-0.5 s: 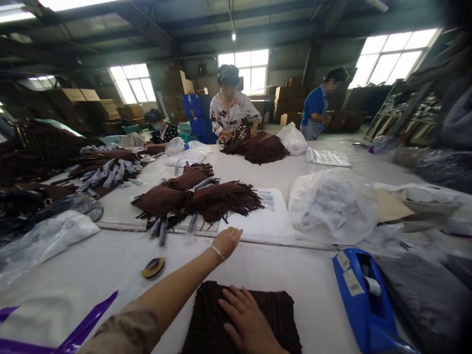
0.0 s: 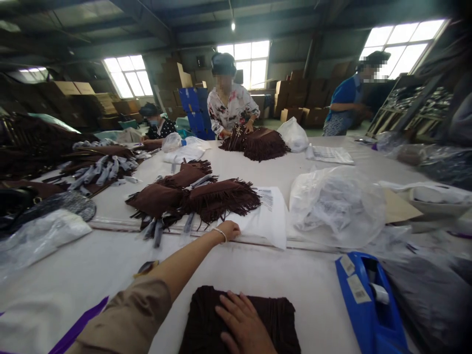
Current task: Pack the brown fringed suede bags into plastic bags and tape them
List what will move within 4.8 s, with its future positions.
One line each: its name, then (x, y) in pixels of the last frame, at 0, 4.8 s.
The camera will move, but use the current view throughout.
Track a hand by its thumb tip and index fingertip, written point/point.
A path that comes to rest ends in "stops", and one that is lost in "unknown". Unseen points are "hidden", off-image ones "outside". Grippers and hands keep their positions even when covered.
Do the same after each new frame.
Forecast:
brown fringed suede bag: (240, 323) (256, 318)
clear plastic packing bag: (257, 218) (250, 329)
left hand: (240, 233)/(238, 234) outside/(194, 327)
right hand: (227, 335)/(217, 310) outside/(205, 339)

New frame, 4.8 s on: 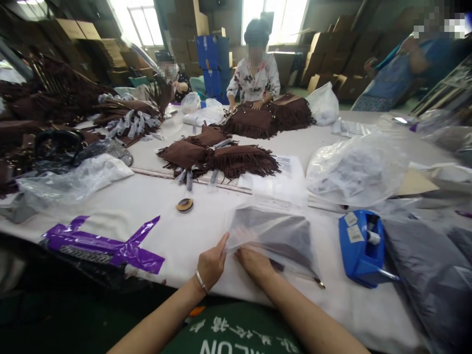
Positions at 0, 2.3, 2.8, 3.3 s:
brown fringed suede bag: (271, 236) hidden (250, 223) (252, 222)
clear plastic packing bag: (270, 236) (249, 248) (249, 252) (251, 247)
right hand: (237, 253)/(233, 243) (307, 296)/(296, 270) unknown

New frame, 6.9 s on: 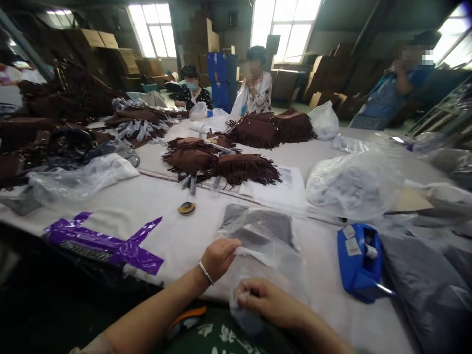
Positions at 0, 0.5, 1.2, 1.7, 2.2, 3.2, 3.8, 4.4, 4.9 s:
brown fringed suede bag: (257, 227) (257, 227) (257, 227) (257, 238) (260, 252) (250, 245) (258, 250) (259, 255) (261, 245)
clear plastic packing bag: (260, 251) (257, 251) (259, 255) (260, 249) (265, 261) (265, 257) (268, 260) (261, 258) (256, 249)
small plastic-wrapped strap: (247, 313) (260, 240) (255, 244) (261, 244) hidden hidden hidden hidden hidden
left hand: (235, 252)/(242, 246) (214, 266)/(231, 258) (194, 272)/(223, 264) (213, 249)/(216, 252) (236, 237)/(235, 230) (261, 248)/(255, 247) (258, 248)/(254, 247) (256, 250)/(252, 247) (256, 256)/(250, 249)
right hand: (242, 290)/(239, 297) (272, 267)/(274, 253) (317, 289)/(297, 272) (305, 286)/(297, 286) (311, 296)/(300, 285) (404, 299)/(394, 298) (400, 302)/(431, 302) (275, 255)/(262, 233) unknown

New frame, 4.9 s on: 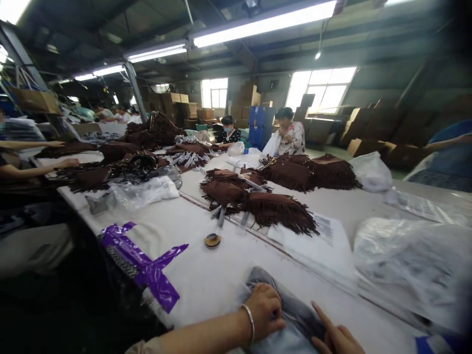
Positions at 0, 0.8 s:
brown fringed suede bag: (288, 313) (291, 329)
clear plastic packing bag: (286, 321) (290, 344)
left hand: (286, 330)/(278, 316) (254, 289)/(248, 291)

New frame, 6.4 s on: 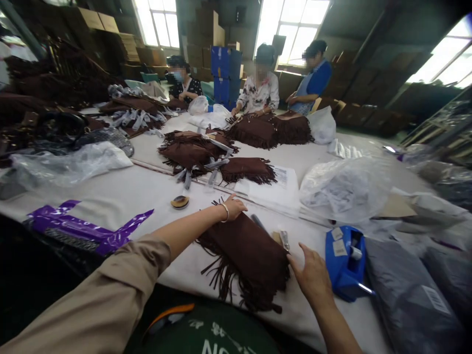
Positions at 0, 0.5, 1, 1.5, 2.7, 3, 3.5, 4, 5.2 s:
brown fringed suede bag: (247, 256) (248, 253) (278, 220) (268, 229) (264, 196) (257, 253) (261, 258) (263, 259) (264, 269)
left hand: (241, 213)/(248, 213) (250, 208)/(251, 207) (252, 249)/(263, 220) (228, 231)/(240, 220) (217, 194)/(232, 191) (216, 261)/(228, 259) (222, 247)/(228, 242) (194, 234)/(204, 226) (185, 302)/(175, 303)
right hand: (290, 253)/(297, 242) (264, 249)/(264, 249) (266, 226)/(257, 231) (278, 249)/(278, 230) (297, 232)/(290, 217) (281, 291)/(272, 280) (246, 267)/(238, 253) (211, 251)/(210, 242) (213, 284)/(210, 265)

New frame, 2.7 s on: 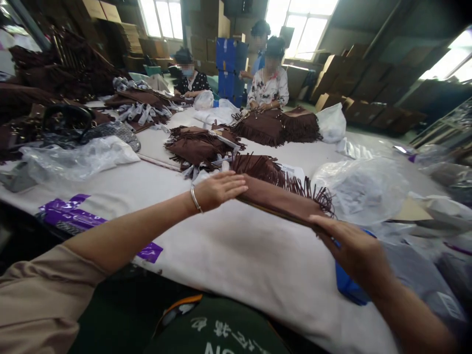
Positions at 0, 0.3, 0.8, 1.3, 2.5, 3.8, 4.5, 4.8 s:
brown fringed suede bag: (279, 197) (267, 253) (272, 259) (275, 260) (276, 271) (272, 267) stops
left hand: (234, 193)/(249, 191) (227, 261)/(239, 259) (234, 247)/(239, 241) (205, 232)/(215, 225) (198, 300)/(187, 300) (201, 300)/(197, 300) (202, 296)/(199, 298) (203, 269)/(204, 260)
right hand: (318, 236)/(311, 221) (294, 293)/(285, 282) (259, 269)/(251, 253) (224, 250)/(222, 241) (226, 284)/(223, 265) (220, 284)/(215, 287) (228, 310)/(227, 294) (240, 304)/(234, 287)

